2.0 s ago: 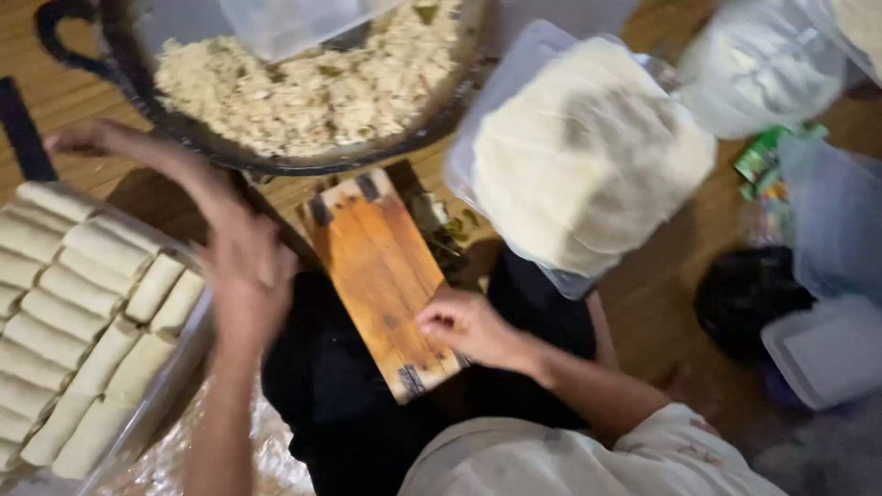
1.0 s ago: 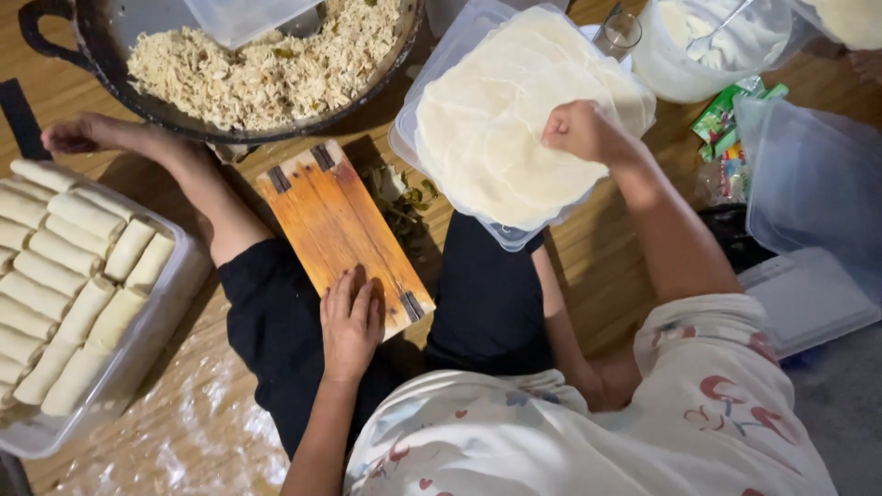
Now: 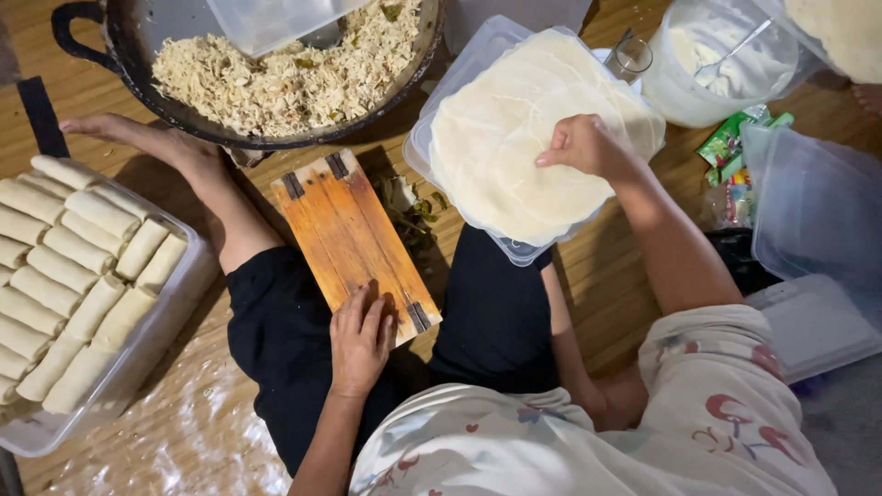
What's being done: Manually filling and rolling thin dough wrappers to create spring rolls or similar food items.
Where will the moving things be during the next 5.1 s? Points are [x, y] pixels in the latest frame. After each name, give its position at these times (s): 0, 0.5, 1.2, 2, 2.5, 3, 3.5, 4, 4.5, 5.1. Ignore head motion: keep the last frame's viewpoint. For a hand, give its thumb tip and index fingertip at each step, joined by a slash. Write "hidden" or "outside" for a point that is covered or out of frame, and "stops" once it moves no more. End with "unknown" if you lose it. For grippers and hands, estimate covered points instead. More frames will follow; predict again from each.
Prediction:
thin round dough wrapper: hidden hidden [539, 147] [543, 149] [547, 139] [559, 149] [558, 151] [587, 149] [654, 157] [665, 112]
left hand: [391, 315]/[384, 297] [390, 315]/[383, 297] [384, 318]/[375, 296] [382, 320]/[373, 300] [384, 320]/[378, 303] [383, 322]/[377, 306] [384, 321]/[377, 303] [383, 322]/[377, 304] [374, 333]/[369, 314] [493, 245]/[520, 257]
right hand: [541, 164]/[555, 155] [550, 156]/[555, 147] [522, 142]/[546, 137] [538, 117]/[548, 130] [542, 111]/[550, 106] [562, 118]/[566, 102] [548, 118]/[568, 112] [618, 113]/[622, 122] [726, 149]/[720, 160] [690, 60]/[697, 57]

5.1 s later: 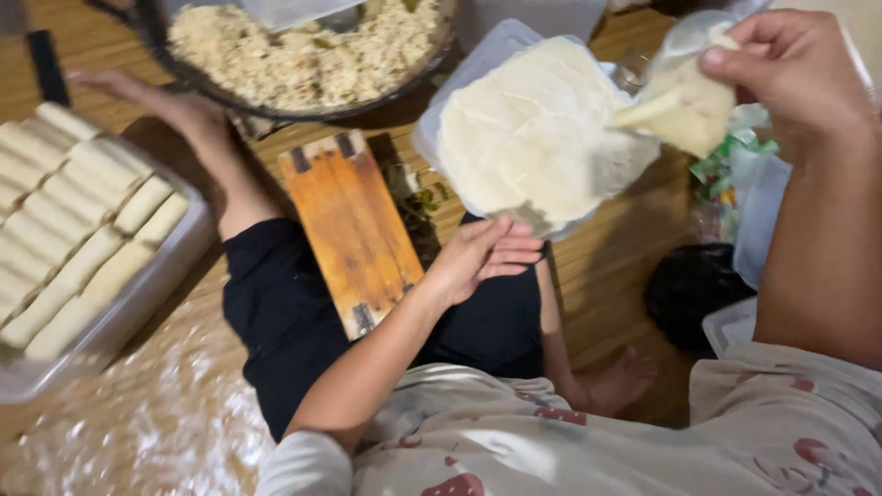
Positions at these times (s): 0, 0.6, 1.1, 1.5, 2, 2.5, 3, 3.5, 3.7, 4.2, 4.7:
thin round dough wrapper: [682, 107] [330, 268] [331, 284] [339, 261] [319, 155] [327, 216] [329, 221] [324, 217] [326, 217] [324, 215] [319, 209]
hinged wooden folding board: [353, 231] [353, 231] [353, 231] [353, 231] [353, 231] [353, 231] [353, 231] [351, 226] [337, 218] stops
left hand: [503, 217]/[526, 233] [327, 259]/[329, 255] [291, 280]/[293, 258] [289, 271]/[283, 237] [289, 165]/[290, 143] [331, 254]/[323, 226] [336, 284]/[323, 240] [330, 278]/[317, 238] [329, 276]/[316, 235] [328, 276]/[310, 231] [319, 258]/[296, 226]
right hand: [711, 60]/[719, 58] [378, 356]/[360, 332] [362, 267]/[363, 253] [374, 237]/[360, 215] [352, 155]/[341, 144] [373, 235]/[356, 226] [375, 245]/[366, 216] [348, 164]/[376, 132] [324, 182]/[351, 123] [324, 134]/[322, 127] [302, 71]/[292, 68]

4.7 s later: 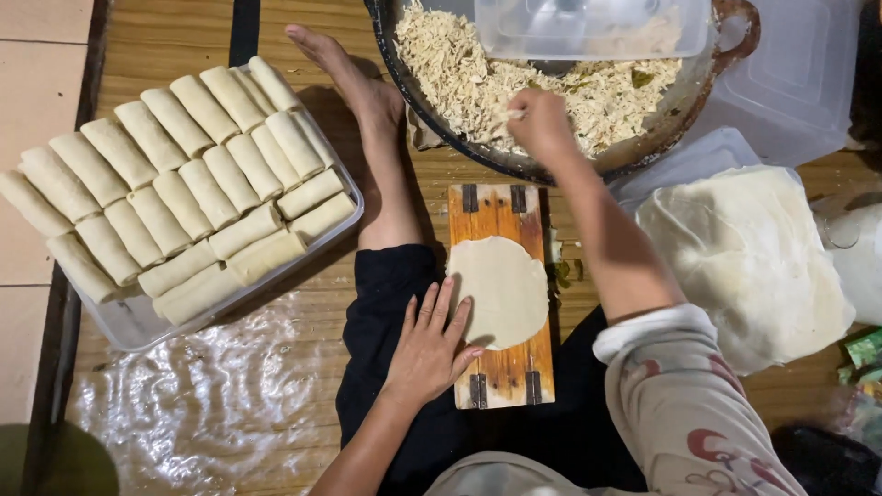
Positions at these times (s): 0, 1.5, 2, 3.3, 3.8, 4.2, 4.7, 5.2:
pinch of shredded filling: [513, 113] [556, 113] [547, 168] [499, 323] [502, 323] [501, 311] [502, 325] [500, 327]
left hand: [484, 347]/[466, 299] [482, 351]/[462, 305] [479, 351]/[464, 300] [483, 344]/[477, 317] [493, 350]/[490, 314] [505, 342]/[497, 335] [495, 355]/[484, 331] [486, 344]/[487, 319]
right hand: [517, 125]/[509, 119] [568, 116]/[561, 101] [565, 174]/[561, 155] [518, 356]/[508, 315] [516, 336]/[516, 319] [507, 331]/[510, 330] [524, 345]/[528, 321] [507, 338]/[506, 319]

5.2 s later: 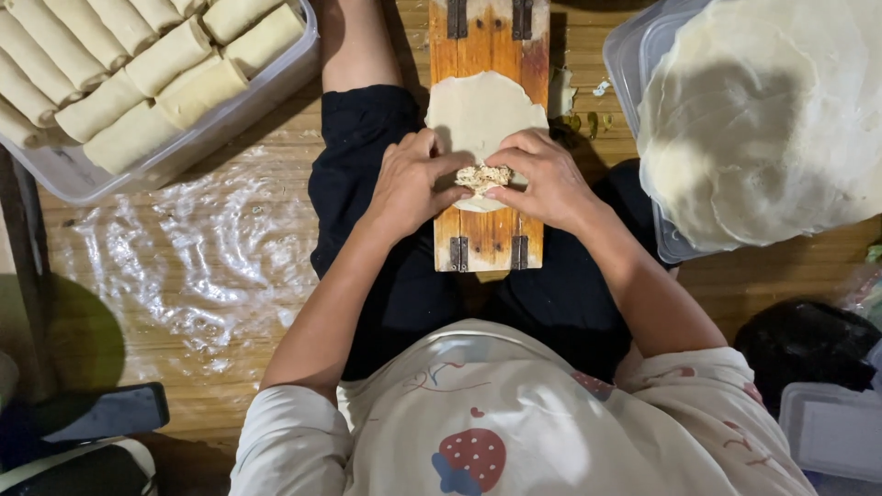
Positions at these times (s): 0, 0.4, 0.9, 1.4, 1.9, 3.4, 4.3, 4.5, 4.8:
thin round dough wrapper: [485, 135] [483, 137] [482, 134] [483, 132] [485, 134] [470, 125] [483, 138] [474, 136] [461, 134]
pinch of shredded filling: [482, 178] [482, 178] [481, 172] [481, 173] [490, 173] [469, 163] hidden hidden hidden
left hand: [467, 199]/[469, 169] [467, 189]/[470, 172] [483, 212]/[479, 211] [480, 201]/[484, 205] [490, 202]/[469, 188] [515, 235]/[501, 175] [502, 201]/[512, 177] [502, 200]/[510, 177] [481, 207]/[499, 162]
right hand: [490, 190]/[490, 168] [504, 177]/[501, 175] [495, 201]/[495, 156] [480, 190]/[478, 159] [500, 191]/[497, 187] [478, 151]/[469, 152] [524, 238]/[530, 207] [515, 243]/[536, 205] [493, 242]/[523, 197]

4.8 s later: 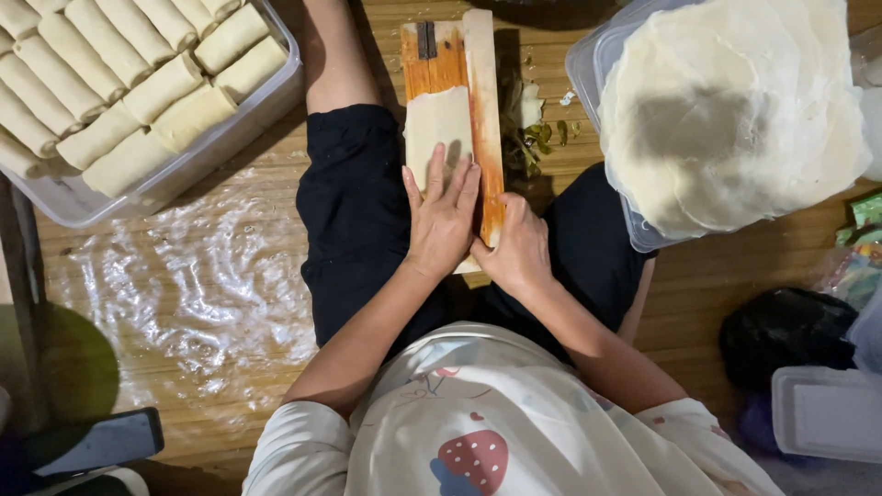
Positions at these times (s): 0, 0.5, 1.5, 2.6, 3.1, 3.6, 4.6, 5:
left hand: [462, 206]/[475, 162] [476, 197]/[470, 164] [405, 182]/[396, 188] [438, 180]/[434, 165] [458, 186]/[441, 165] [452, 183]/[443, 169] [419, 132]/[423, 114] [419, 126]/[425, 110]
right hand: [475, 240]/[502, 196] [490, 242]/[512, 200] [415, 188]/[419, 187] [431, 132]/[435, 110] [478, 160]/[476, 150] [474, 173]/[474, 162] [448, 133]/[455, 130] [450, 128]/[455, 131]

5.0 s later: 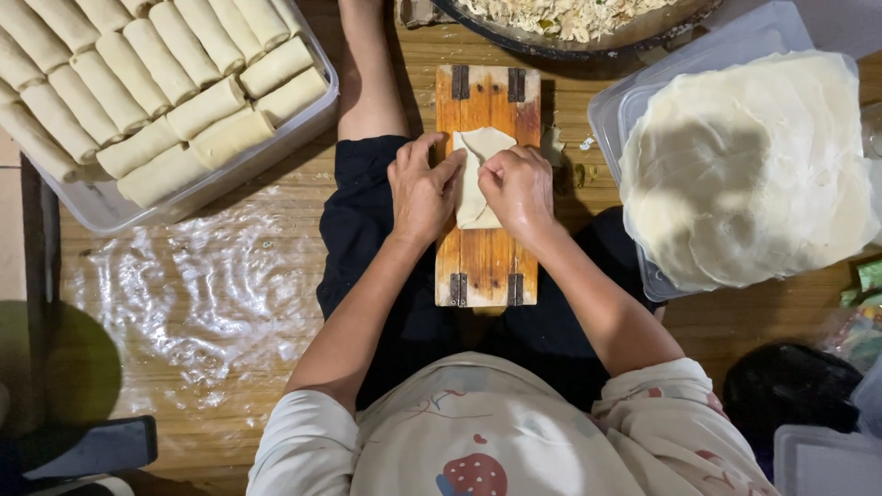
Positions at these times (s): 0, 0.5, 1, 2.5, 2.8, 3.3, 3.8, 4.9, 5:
thin round dough wrapper: [480, 176] [482, 178] [490, 179] [490, 158] [491, 151] [489, 140] [488, 126] [471, 178] [467, 177]
left hand: [459, 171]/[466, 157] [459, 172]/[459, 143] [486, 226]/[472, 204] [474, 173]/[466, 170] [480, 174]/[486, 156] [470, 139]/[468, 125] [467, 157]/[471, 110] [464, 202]/[454, 132] [464, 197]/[462, 138]
right hand: [486, 174]/[491, 177] [488, 178]/[491, 178] [510, 236]/[515, 211] [512, 180]/[516, 170] [512, 159]/[510, 155] [506, 149]/[509, 138] [501, 154]/[495, 117] [470, 212]/[477, 153] [466, 208]/[467, 157]

